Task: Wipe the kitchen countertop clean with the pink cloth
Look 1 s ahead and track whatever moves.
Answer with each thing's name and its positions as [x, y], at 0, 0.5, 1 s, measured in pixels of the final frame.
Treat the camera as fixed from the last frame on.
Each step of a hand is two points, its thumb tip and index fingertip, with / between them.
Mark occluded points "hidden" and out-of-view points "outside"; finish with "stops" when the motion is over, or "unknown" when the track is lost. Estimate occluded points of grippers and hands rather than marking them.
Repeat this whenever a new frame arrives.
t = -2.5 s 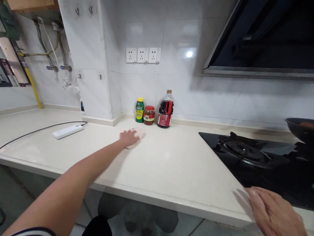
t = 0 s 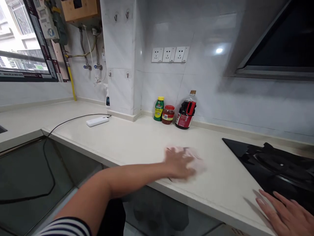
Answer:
pink cloth: [186, 163] [200, 190] [109, 146]
left hand: [201, 173]/[194, 159] [217, 210]/[214, 190] [111, 145]/[112, 140]

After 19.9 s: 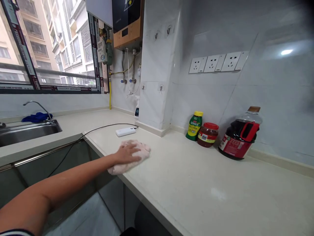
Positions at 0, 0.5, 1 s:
pink cloth: [130, 156] [163, 158] [169, 197]
left hand: [141, 159]/[141, 150] [178, 162]/[172, 153] [173, 183]/[175, 176]

